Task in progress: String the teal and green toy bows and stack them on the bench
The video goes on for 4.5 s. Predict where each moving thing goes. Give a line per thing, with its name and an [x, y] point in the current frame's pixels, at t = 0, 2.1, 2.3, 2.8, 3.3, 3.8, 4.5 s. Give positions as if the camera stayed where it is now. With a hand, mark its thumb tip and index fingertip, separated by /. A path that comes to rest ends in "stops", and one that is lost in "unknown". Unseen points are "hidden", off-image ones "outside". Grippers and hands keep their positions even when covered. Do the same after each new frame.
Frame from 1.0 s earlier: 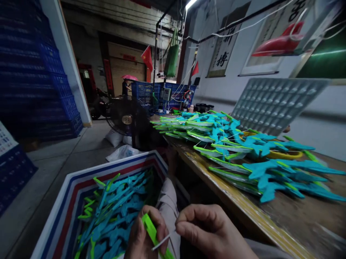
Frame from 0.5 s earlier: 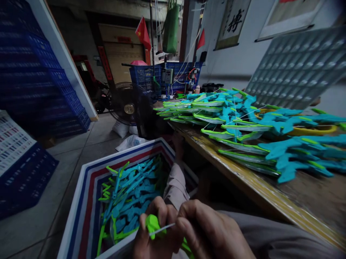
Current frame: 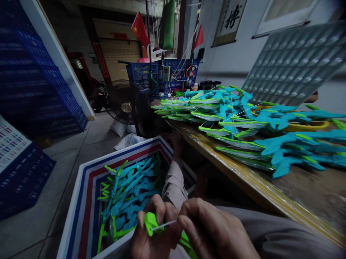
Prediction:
teal and green toy bow: [157, 228] hidden [188, 220] [190, 214] [188, 217] [193, 226] [194, 229]
white bowstring: [165, 225] [191, 198] [196, 207] [199, 211] [202, 215] [207, 222] [206, 223]
right hand: [180, 217]/[183, 227] [198, 198]/[196, 205] [199, 202]/[201, 213] [204, 207]/[201, 217] [202, 209]/[206, 215] [210, 208]/[212, 218] [211, 218]/[211, 228]

